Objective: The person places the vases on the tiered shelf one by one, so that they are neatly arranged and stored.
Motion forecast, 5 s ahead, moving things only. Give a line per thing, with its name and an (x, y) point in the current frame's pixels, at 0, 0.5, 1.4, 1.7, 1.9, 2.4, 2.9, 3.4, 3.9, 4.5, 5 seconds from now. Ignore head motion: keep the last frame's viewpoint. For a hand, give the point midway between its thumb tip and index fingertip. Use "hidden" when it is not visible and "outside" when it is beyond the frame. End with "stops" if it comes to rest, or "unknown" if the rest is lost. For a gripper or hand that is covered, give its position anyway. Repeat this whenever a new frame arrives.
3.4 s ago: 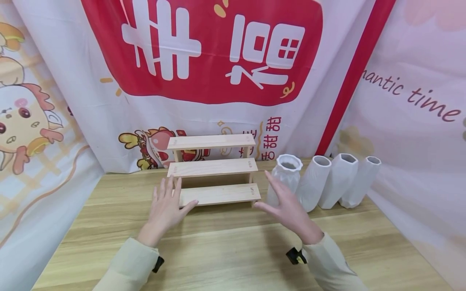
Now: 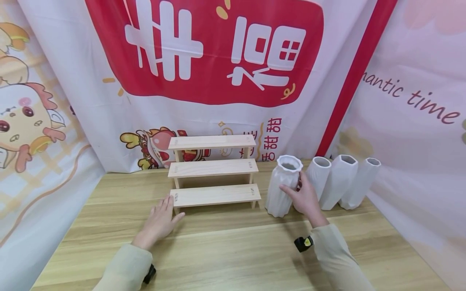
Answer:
white ribbed vase with scalloped rim: (283, 187) (283, 186) (284, 187) (285, 186) (286, 184) (281, 176) (264, 172) (243, 171) (226, 173) (210, 174) (198, 174)
right hand: (284, 176) (284, 175) (286, 176) (288, 173) (288, 171) (283, 163) (265, 159) (243, 158) (226, 160) (208, 161) (197, 161)

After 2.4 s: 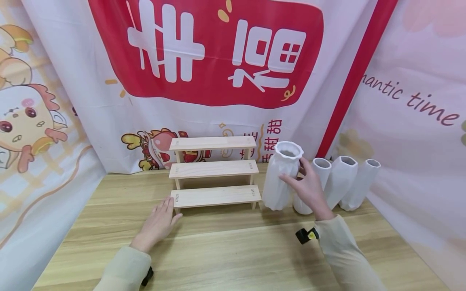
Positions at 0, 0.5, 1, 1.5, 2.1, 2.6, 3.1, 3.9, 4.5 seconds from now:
white ribbed vase with scalloped rim: (281, 176) (264, 173) (243, 171) (227, 174) (211, 175) (200, 174) (193, 175) stops
right hand: (283, 163) (266, 160) (244, 158) (226, 161) (209, 162) (198, 161) (193, 162) stops

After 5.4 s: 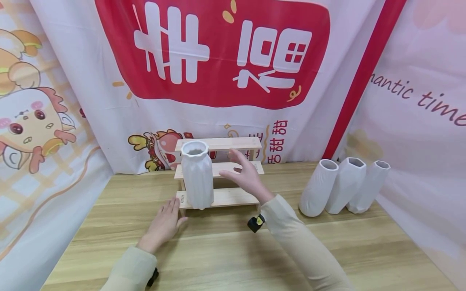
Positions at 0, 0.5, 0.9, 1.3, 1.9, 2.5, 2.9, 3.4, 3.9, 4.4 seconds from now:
right hand: (221, 159) (232, 160) (244, 163) (255, 164) (271, 168) (286, 171) (299, 172) (317, 175) (328, 175) (331, 175)

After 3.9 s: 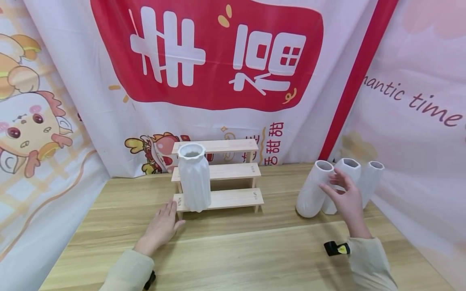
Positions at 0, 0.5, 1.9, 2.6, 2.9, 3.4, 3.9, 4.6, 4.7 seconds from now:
white tapered round-mouthed vase: (314, 189) (314, 189) (314, 190) (313, 190) (313, 190) (310, 189) (303, 184) (282, 175) (278, 174)
right hand: (323, 175) (327, 175) (318, 174) (318, 174) (318, 173) (316, 171) (307, 166) (284, 156) (281, 155)

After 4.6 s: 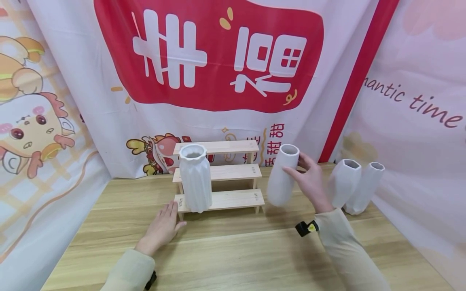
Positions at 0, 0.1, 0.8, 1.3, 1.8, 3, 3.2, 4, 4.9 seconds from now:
white tapered round-mouthed vase: (282, 175) (279, 175) (260, 172) (247, 173) (241, 176) (238, 176) stops
right hand: (285, 157) (282, 156) (261, 154) (247, 155) (241, 158) (237, 158) (237, 158) (245, 156) (274, 152)

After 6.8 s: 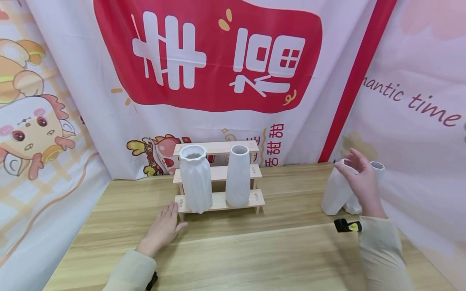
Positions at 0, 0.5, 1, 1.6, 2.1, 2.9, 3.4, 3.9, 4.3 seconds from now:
white faceted vase with hexagonal mouth: (339, 188) (339, 188) (339, 188) (339, 188) (341, 187) (341, 187) (340, 187) (337, 184) (333, 173)
right hand: (339, 154) (352, 160) (356, 166) (352, 169) (348, 169) (345, 171) (344, 170) (340, 166) (335, 154)

